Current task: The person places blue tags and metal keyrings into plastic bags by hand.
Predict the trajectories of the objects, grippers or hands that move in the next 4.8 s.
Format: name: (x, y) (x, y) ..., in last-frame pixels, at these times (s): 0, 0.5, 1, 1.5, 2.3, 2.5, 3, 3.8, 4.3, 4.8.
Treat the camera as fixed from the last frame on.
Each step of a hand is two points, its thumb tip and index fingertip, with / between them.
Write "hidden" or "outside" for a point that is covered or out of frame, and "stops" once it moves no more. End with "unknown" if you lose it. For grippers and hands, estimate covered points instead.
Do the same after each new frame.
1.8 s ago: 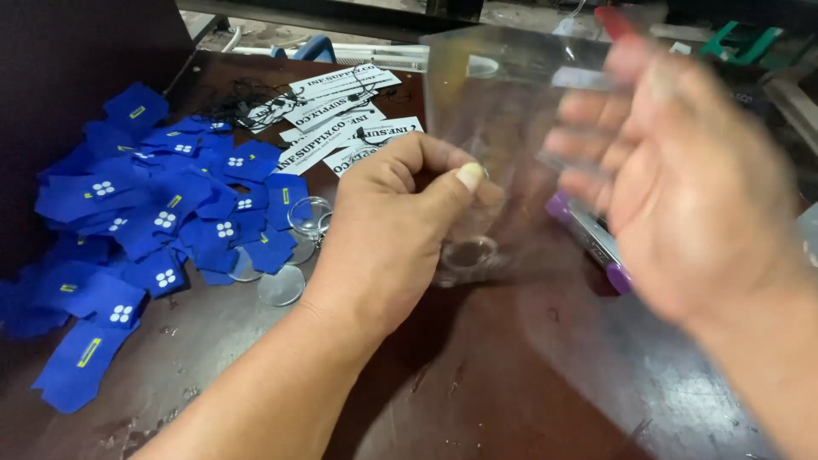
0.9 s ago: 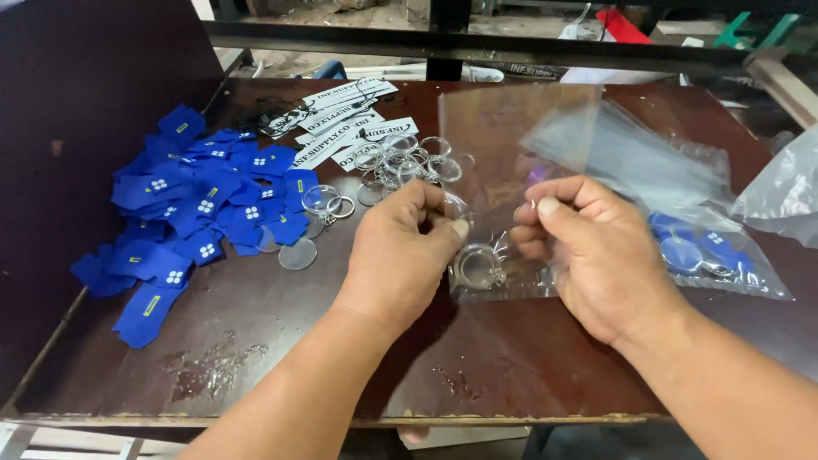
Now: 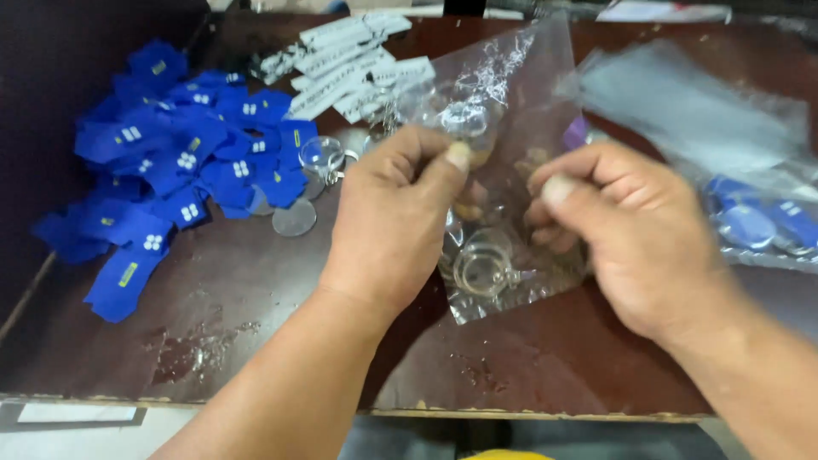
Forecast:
clear plastic bag with keyring: (501, 172) (509, 192) (509, 213) (508, 226) (464, 227) (460, 250) (492, 245) (497, 256) stops
blue fabric tag with white logo: (259, 146) (259, 146) (259, 146) (259, 146) (259, 146) (259, 146) (259, 146) (232, 151) (236, 108) (255, 91)
left hand: (464, 152)/(471, 172) (449, 139)/(467, 164) (456, 143)/(480, 162) (458, 155)/(473, 160) (397, 177)/(417, 185) (418, 199)/(420, 214) (444, 253)/(445, 215) (448, 257)/(453, 248) (440, 247)/(447, 230) (457, 292)/(442, 224)
right hand: (549, 198)/(533, 191) (565, 182)/(553, 152) (547, 209)/(535, 174) (544, 210)/(536, 174) (571, 113)/(569, 78) (452, 48)/(439, 24) (252, 134)/(237, 127) (238, 151)/(240, 139) (240, 84)/(225, 88) (268, 79)/(262, 73)

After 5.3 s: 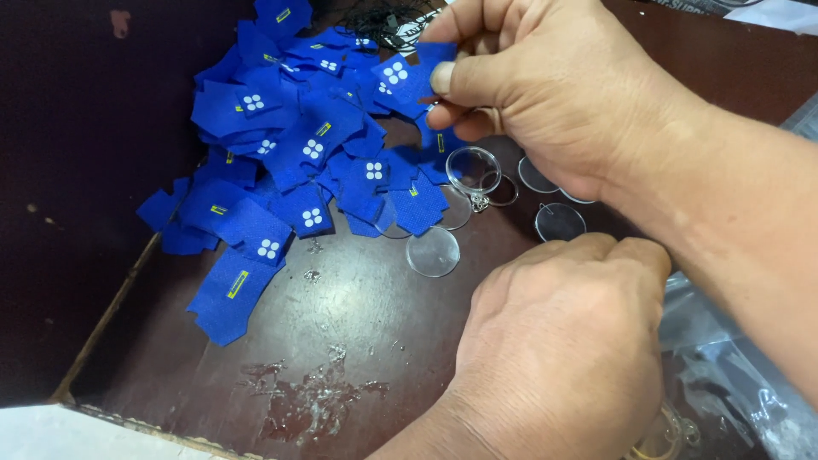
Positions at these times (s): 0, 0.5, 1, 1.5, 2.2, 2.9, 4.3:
clear plastic bag with keyring: (722, 377) (712, 366) (707, 345) (710, 273) (689, 297) (700, 271) (691, 323)
blue fabric tag with white logo: (409, 73) (505, 13) outside outside outside outside (795, 174)
left hand: (636, 359)/(634, 300) (623, 309)/(626, 307) (640, 237)/(649, 269) (690, 176)/(699, 187) (680, 212)/(688, 240) (749, 178)/(743, 201) (701, 214)/(699, 243)
right hand: (431, 79)/(430, 39) (524, 17)/outside outside outside outside outside (800, 189)/outside

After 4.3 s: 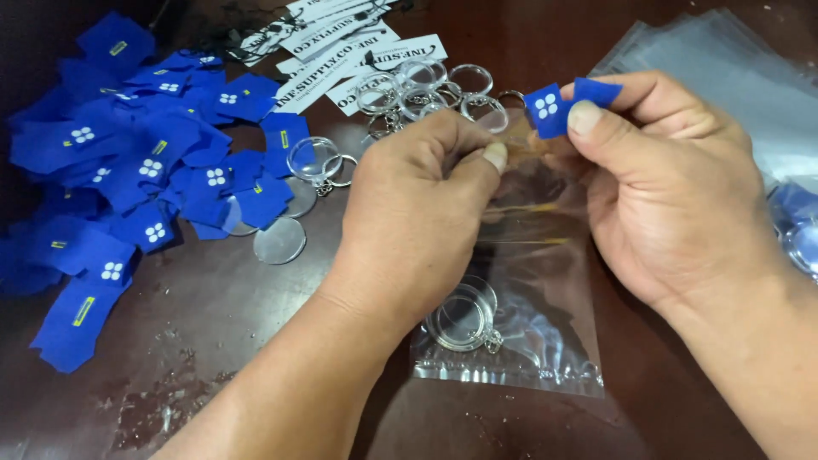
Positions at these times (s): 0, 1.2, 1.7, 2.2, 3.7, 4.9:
blue fabric tag with white logo: (565, 105) (577, 100) (579, 90) (574, 91) (523, 133) (518, 224)
left hand: (494, 156)/(493, 182) (496, 168)/(496, 195) (499, 166)/(493, 197) (507, 159)/(505, 190) (485, 138)/(488, 171) (461, 121)/(463, 142)
right hand: (572, 117)/(588, 97) (589, 109)/(600, 94) (589, 108)/(599, 103) (599, 102)/(601, 109) (569, 115)/(531, 111) (503, 238)/(514, 213)

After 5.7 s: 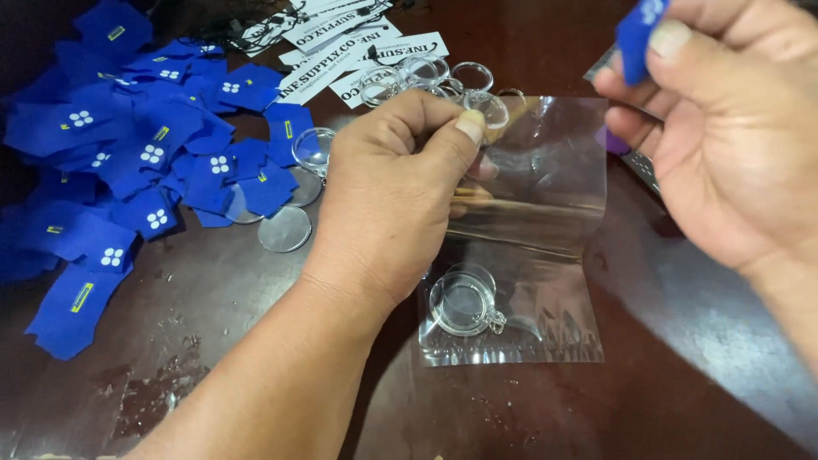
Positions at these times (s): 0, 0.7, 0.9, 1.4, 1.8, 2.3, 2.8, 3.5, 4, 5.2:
blue fabric tag with white logo: (640, 32) (536, 97) (536, 79) (519, 89) (518, 101) (528, 92) (547, 47) (542, 77) (539, 101) (526, 90)
left hand: (477, 120)/(483, 140) (485, 128)/(494, 148) (489, 130)/(492, 156) (491, 131)/(490, 157) (491, 131)/(490, 159) (492, 130)/(493, 160) (490, 131)/(492, 161) (489, 131)/(490, 158) (487, 115)/(495, 129) (476, 118)/(480, 147)
right hand: (651, 37)/(646, 29) (544, 97)/(548, 81) (547, 82)/(554, 62) (530, 84)/(531, 69) (542, 86)/(531, 83) (538, 68)/(528, 72) (574, 27)/(558, 22) (557, 77)/(555, 85) (553, 98)/(556, 101) (548, 82)/(548, 98)

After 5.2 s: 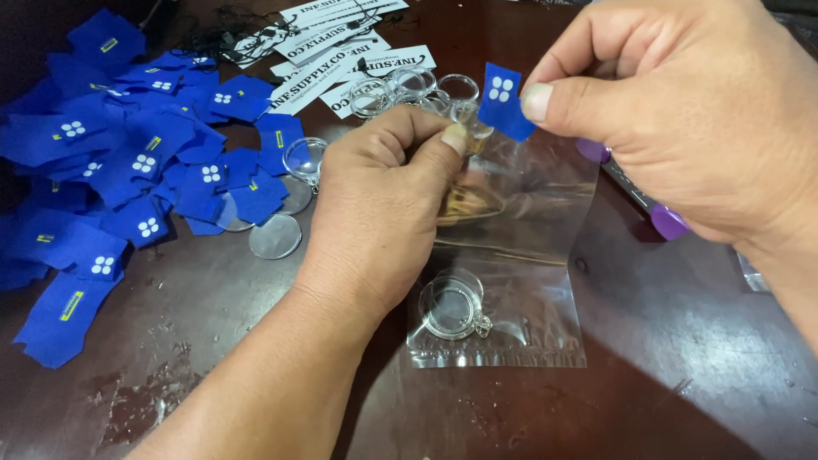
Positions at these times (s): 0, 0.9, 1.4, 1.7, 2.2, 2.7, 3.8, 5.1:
clear plastic bag with keyring: (502, 240) (505, 238) (505, 236) (504, 237) (503, 230) (500, 214) (502, 223) (503, 237)
blue fabric tag with white logo: (506, 102) (525, 48) (530, 58) (536, 98) (477, 276) (468, 277) (561, 201) (509, 119)
right hand: (527, 95)/(527, 109) (553, 49)/(562, 52) (552, 58)/(560, 59) (553, 92)/(555, 91) (606, 72)/(597, 37) (472, 287)/(480, 259) (568, 221)/(575, 185) (513, 112)/(511, 107)

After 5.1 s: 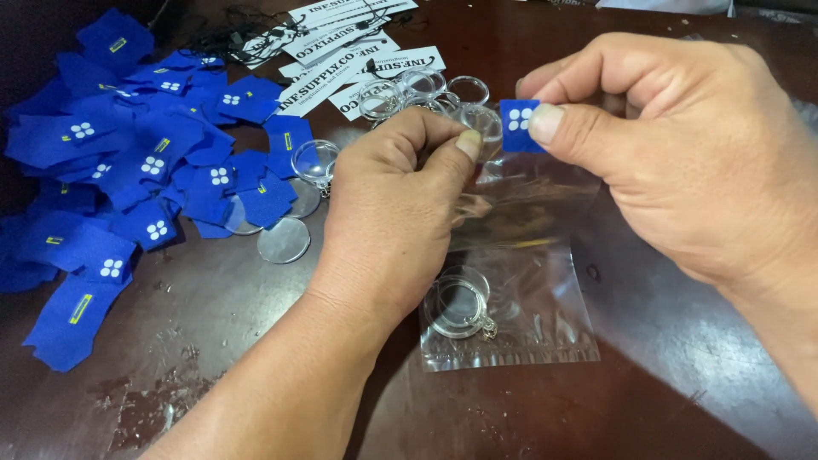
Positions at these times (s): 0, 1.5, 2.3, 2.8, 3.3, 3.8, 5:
clear plastic bag with keyring: (514, 245) (509, 252) (511, 262) (510, 255) (512, 262) (513, 268) (512, 272)
blue fabric tag with white logo: (521, 125) (533, 127) (537, 152) (541, 147) (536, 144) (518, 155) (540, 144)
left hand: (474, 135)/(479, 160) (478, 139)/(479, 166) (482, 158)/(489, 182) (490, 156)/(498, 181) (484, 162)/(488, 183) (478, 156)/(485, 177) (496, 180)/(487, 207)
right hand: (526, 119)/(524, 113) (545, 118)/(550, 126) (552, 153)/(554, 151) (551, 140)/(556, 140) (552, 136)/(555, 149) (535, 147)/(527, 156) (549, 140)/(549, 155)

